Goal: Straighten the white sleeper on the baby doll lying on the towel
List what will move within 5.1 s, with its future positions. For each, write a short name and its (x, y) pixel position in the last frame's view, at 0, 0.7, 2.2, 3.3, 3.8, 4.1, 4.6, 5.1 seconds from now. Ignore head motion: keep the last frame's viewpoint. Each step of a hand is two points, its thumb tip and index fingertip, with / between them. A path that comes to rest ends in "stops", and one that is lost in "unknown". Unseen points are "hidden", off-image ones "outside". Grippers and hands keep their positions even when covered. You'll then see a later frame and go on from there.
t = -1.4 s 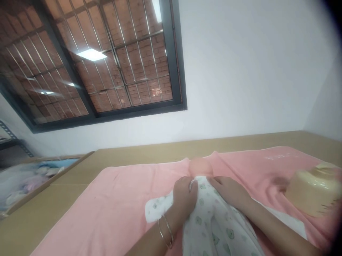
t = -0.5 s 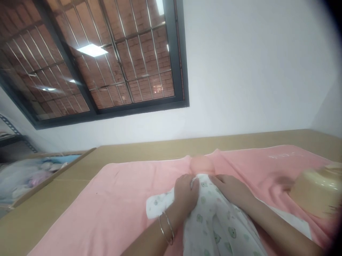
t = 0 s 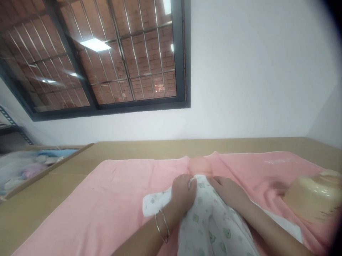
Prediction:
white patterned sleeper on baby doll: (206, 216) (206, 215) (205, 210) (203, 218) (206, 221) (208, 225) (206, 221) (205, 217)

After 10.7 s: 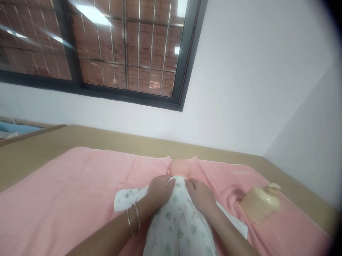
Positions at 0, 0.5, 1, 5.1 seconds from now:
white patterned sleeper on baby doll: (179, 216) (178, 216) (178, 217) (177, 188)
left hand: (172, 179)/(170, 188) (172, 179)/(170, 188) (173, 179)/(169, 187) (239, 179)/(251, 201)
right hand: (188, 179)/(189, 189) (188, 179)/(188, 189) (187, 180)/(190, 189) (318, 163)/(309, 158)

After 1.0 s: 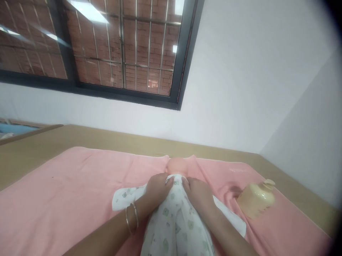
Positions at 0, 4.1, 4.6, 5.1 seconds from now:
white patterned sleeper on baby doll: (176, 215) (174, 186) stops
left hand: (170, 177)/(167, 186) (235, 176)/(246, 197) (238, 161)/(244, 171) (239, 161)/(247, 171)
right hand: (184, 178)/(188, 187) (310, 159)/(302, 154) (259, 166)/(252, 163) (260, 163)/(254, 161)

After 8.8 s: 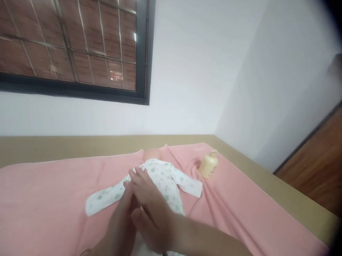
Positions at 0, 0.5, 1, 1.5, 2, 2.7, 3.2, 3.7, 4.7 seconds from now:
white patterned sleeper on baby doll: (159, 197) (154, 198) (153, 197) (152, 200) (152, 201) (154, 200) (155, 200) (154, 202) (156, 204)
right hand: (127, 218)/(124, 184) (147, 184)/(140, 181) (147, 187)/(140, 177) (152, 184)/(155, 168) (151, 191)/(144, 177) (151, 182)/(149, 167) (148, 197)/(140, 182) (148, 191)/(141, 179) (155, 163)/(160, 172)

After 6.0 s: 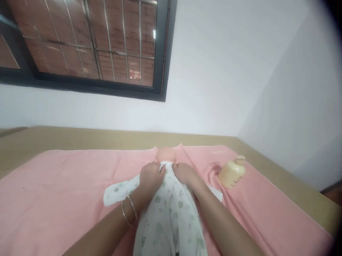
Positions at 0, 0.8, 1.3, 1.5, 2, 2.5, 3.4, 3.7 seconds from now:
right hand: (175, 164)/(175, 173) (173, 170)/(174, 174) (173, 169)/(174, 175) (174, 163)/(175, 171) (172, 163)/(174, 174) (174, 163)/(175, 173) (170, 165)/(174, 174) (169, 168)/(173, 174)

